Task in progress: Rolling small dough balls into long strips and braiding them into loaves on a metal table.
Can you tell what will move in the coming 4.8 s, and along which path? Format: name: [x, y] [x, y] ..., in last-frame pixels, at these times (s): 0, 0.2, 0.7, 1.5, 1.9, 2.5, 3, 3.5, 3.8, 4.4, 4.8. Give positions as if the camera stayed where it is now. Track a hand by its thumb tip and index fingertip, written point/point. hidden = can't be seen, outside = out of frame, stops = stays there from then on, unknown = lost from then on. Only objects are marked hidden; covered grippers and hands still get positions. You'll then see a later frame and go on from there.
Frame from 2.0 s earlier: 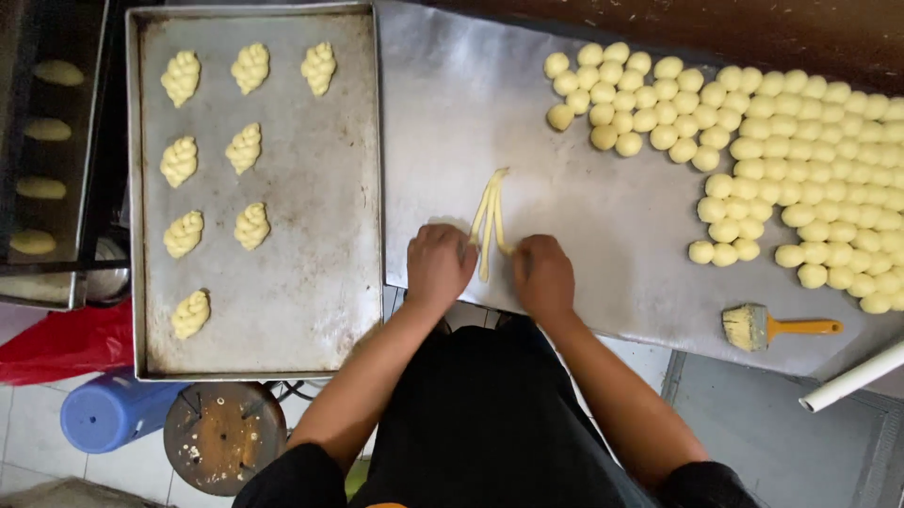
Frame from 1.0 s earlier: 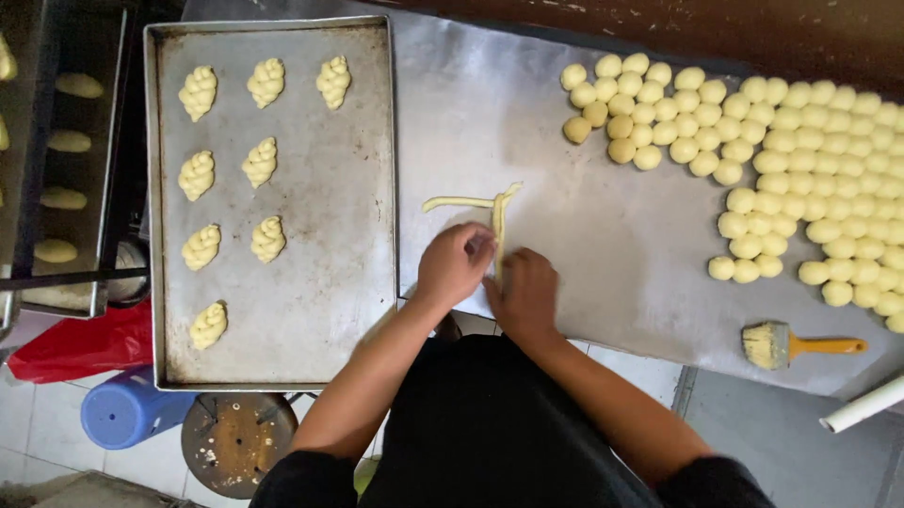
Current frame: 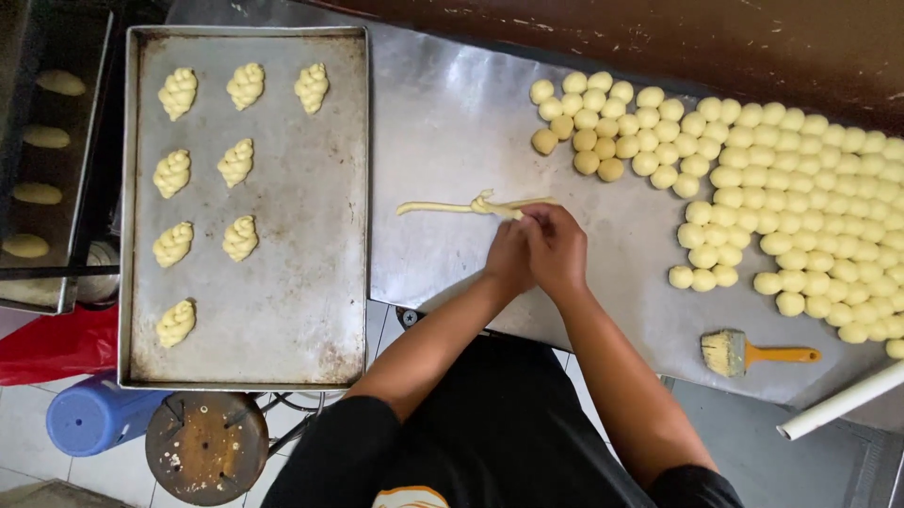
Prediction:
braided dough loaf: [487, 207] [484, 205] [470, 207] [481, 210] [478, 211] [477, 215] [478, 222] stops
left hand: [539, 250]/[536, 230] [486, 250]/[485, 248] [424, 196]/[422, 193] [518, 252]/[508, 216] [479, 247]/[483, 226] [482, 239]/[480, 236] [448, 241]/[445, 228] [470, 266]/[478, 255] [473, 278]/[482, 254] [473, 264]/[476, 257] [464, 270]/[475, 257]
right hand: [524, 218]/[523, 211] [527, 233]/[525, 225] [430, 246]/[434, 217] [549, 211]/[548, 202] [511, 234]/[509, 233] [477, 269]/[473, 263] [511, 234]/[515, 234] [485, 272]/[479, 271] [492, 244]/[493, 244] [490, 280]/[478, 265] [482, 253]/[485, 253]

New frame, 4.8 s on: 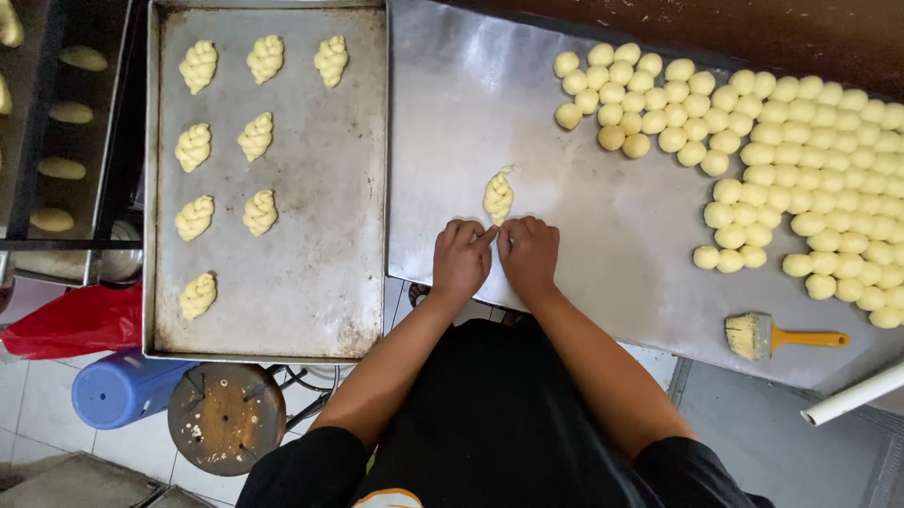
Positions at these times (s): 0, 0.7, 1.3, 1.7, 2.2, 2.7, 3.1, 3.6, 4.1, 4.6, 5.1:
braided dough loaf: [497, 198] [497, 199] [496, 198] [392, 235] [259, 292] stops
yellow dough piece: [705, 257] [705, 257] [705, 257] [705, 257] [705, 257] [701, 258] [608, 227] [545, 228] [482, 229] [497, 258] [498, 260]
left hand: [485, 245]/[496, 232] [501, 239]/[487, 237] [507, 222]/[480, 208] [376, 262]/[353, 233] [243, 315]/[208, 293] [313, 283]/[301, 288] [435, 273]/[435, 266] [419, 307]/[424, 300] [379, 295]/[383, 287] [433, 273]/[435, 247] [465, 265]/[467, 256]
right hand: [503, 228]/[506, 229] [538, 214]/[528, 192] [496, 189]/[491, 177] [389, 225]/[382, 211] [268, 289]/[252, 261] [648, 247]/[667, 225] [606, 239]/[613, 219] [434, 215]/[439, 161] [441, 232]/[458, 185] [473, 304]/[495, 258] [540, 262]/[528, 253]

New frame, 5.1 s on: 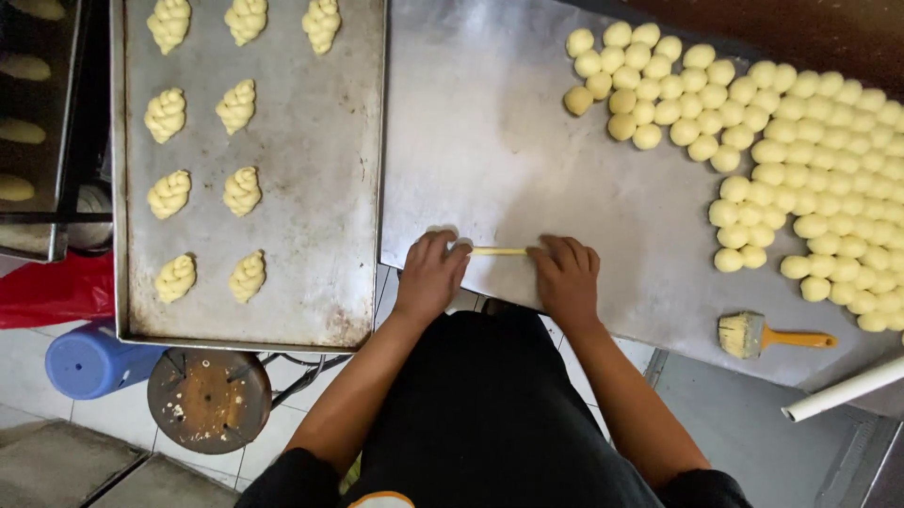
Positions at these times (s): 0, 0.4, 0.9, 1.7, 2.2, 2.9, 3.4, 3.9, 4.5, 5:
yellow dough piece: [497, 251] [509, 212] [493, 192] [475, 193] [468, 194] stops
yellow dough piece: [723, 213] [723, 213] [723, 213] [723, 213] [723, 213] [568, 228] [545, 208] [519, 187] [539, 222] [547, 251]
left hand: [465, 258]/[468, 249] [518, 232]/[491, 182] [527, 256]/[505, 203] [455, 245]/[449, 234] [453, 296]/[446, 260] [463, 279]/[464, 252] [458, 300]/[468, 281] [457, 292]/[468, 279] [508, 244]/[515, 219] [514, 256]/[520, 240]
right hand: [542, 257]/[530, 248] [514, 235]/[534, 180] [498, 249]/[510, 197] [503, 153]/[495, 134] [520, 142]/[540, 148] [583, 251]/[577, 252] [499, 124]/[546, 74] [498, 120]/[559, 74] [562, 171]/[571, 136] [603, 271]/[595, 251]

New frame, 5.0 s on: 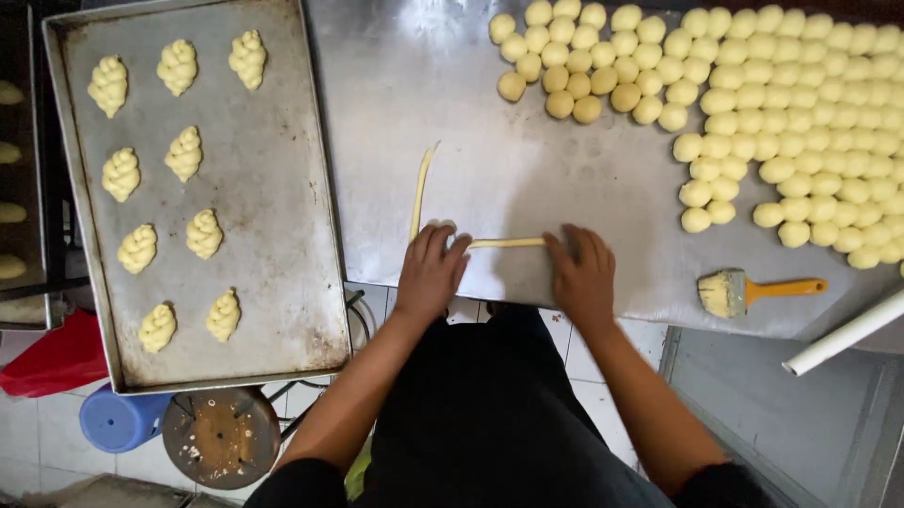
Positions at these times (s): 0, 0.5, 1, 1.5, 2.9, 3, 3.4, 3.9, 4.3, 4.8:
yellow dough piece: [506, 243] [513, 209] [515, 195] [446, 205] stops
yellow dough piece: [688, 147] [688, 147] [688, 147] [688, 147] [531, 259] [529, 263] [522, 276] [530, 258] [540, 260] [548, 237]
left hand: [466, 255]/[468, 237] [513, 265]/[508, 210] [464, 208]/[470, 191] [449, 272]/[447, 264] [428, 270]/[421, 247] [429, 278]/[424, 255] [417, 295]/[414, 276] [473, 280]/[476, 251] [509, 264]/[512, 255] [556, 267]/[527, 210]
right hand: [558, 254]/[545, 235] [517, 247]/[546, 200] [565, 198]/[568, 196] [439, 164]/[437, 164] [497, 310]/[500, 287] [480, 236]/[493, 192] [459, 324]/[501, 265] [479, 305]/[512, 249] [577, 266]/[572, 253] [552, 266]/[593, 221]

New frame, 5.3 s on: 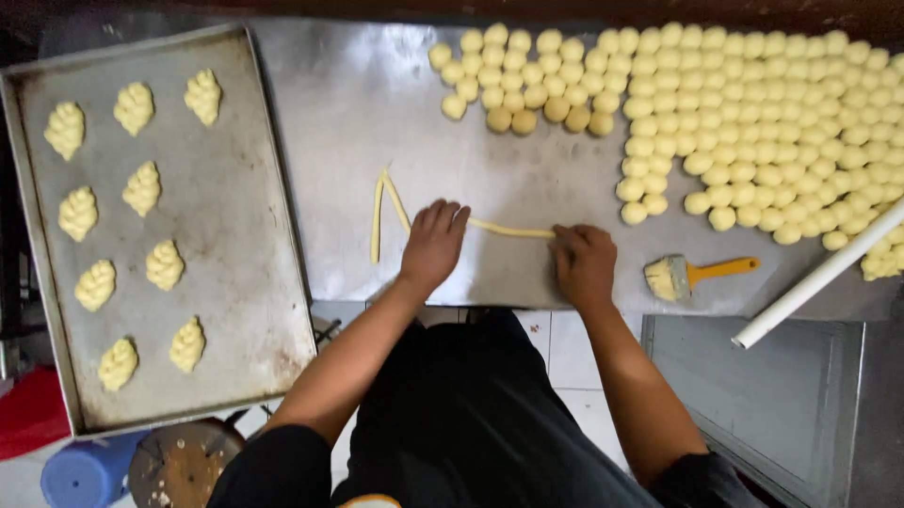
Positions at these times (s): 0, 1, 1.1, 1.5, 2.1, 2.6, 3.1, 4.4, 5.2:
yellow dough piece: [377, 217] [377, 217] [377, 217] [377, 218] [372, 158] [363, 188] [380, 201] hidden hidden
yellow dough piece: [398, 206] [398, 206] [398, 206] [398, 206] [398, 206] [398, 206] [409, 229] hidden hidden
yellow dough piece: [508, 230] [384, 225] [385, 224] [378, 221] [361, 152] [336, 177] [314, 198] hidden hidden
left hand: [461, 231]/[468, 210] [377, 269]/[371, 262] [385, 268]/[377, 258] [368, 274]/[357, 263] [342, 144]/[337, 147] [336, 194]/[337, 191] [368, 230]/[364, 220] [312, 203]/[304, 198] [363, 199]/[360, 190]
right hand: [550, 245]/[555, 228] [373, 183]/[394, 163] [373, 173]/[393, 157] [408, 249]/[414, 239] [377, 150]/[386, 129] [322, 242]/[314, 226] [405, 233]/[411, 231] [359, 224]/[349, 210] [371, 237]/[369, 234]

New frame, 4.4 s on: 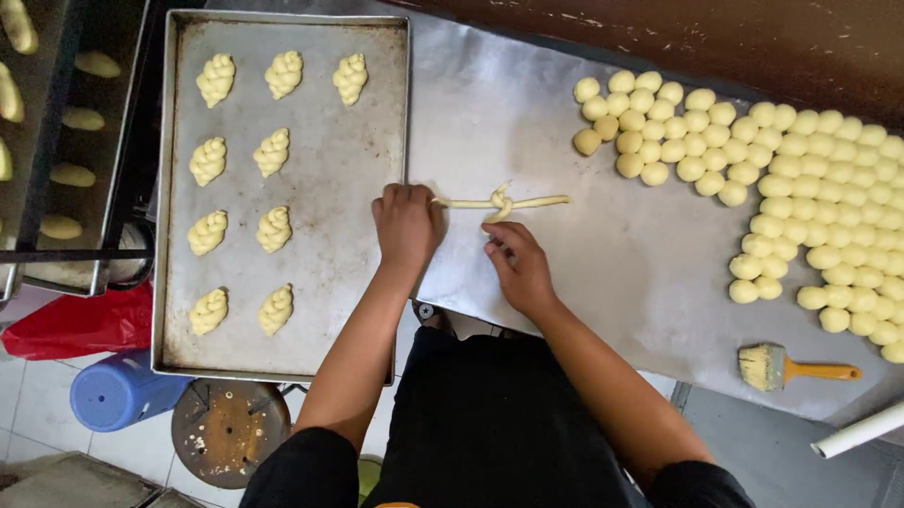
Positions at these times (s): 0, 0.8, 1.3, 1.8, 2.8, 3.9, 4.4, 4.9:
braided dough loaf: [500, 203] [500, 204] [507, 206] [498, 212] [499, 219] stops
left hand: [436, 209]/[429, 201] [496, 220]/[495, 210] [555, 255]/[550, 215] [456, 215]/[450, 209] [486, 244]/[483, 242] [494, 266]/[500, 257] [484, 280]/[495, 265] [501, 253]/[493, 258]
right hand: [489, 245]/[484, 229] [485, 255]/[482, 251] [561, 202]/[564, 200] [480, 251]/[481, 227] [493, 254]/[496, 254] [507, 281]/[496, 266] [510, 267]/[496, 254] [528, 206]/[518, 188]

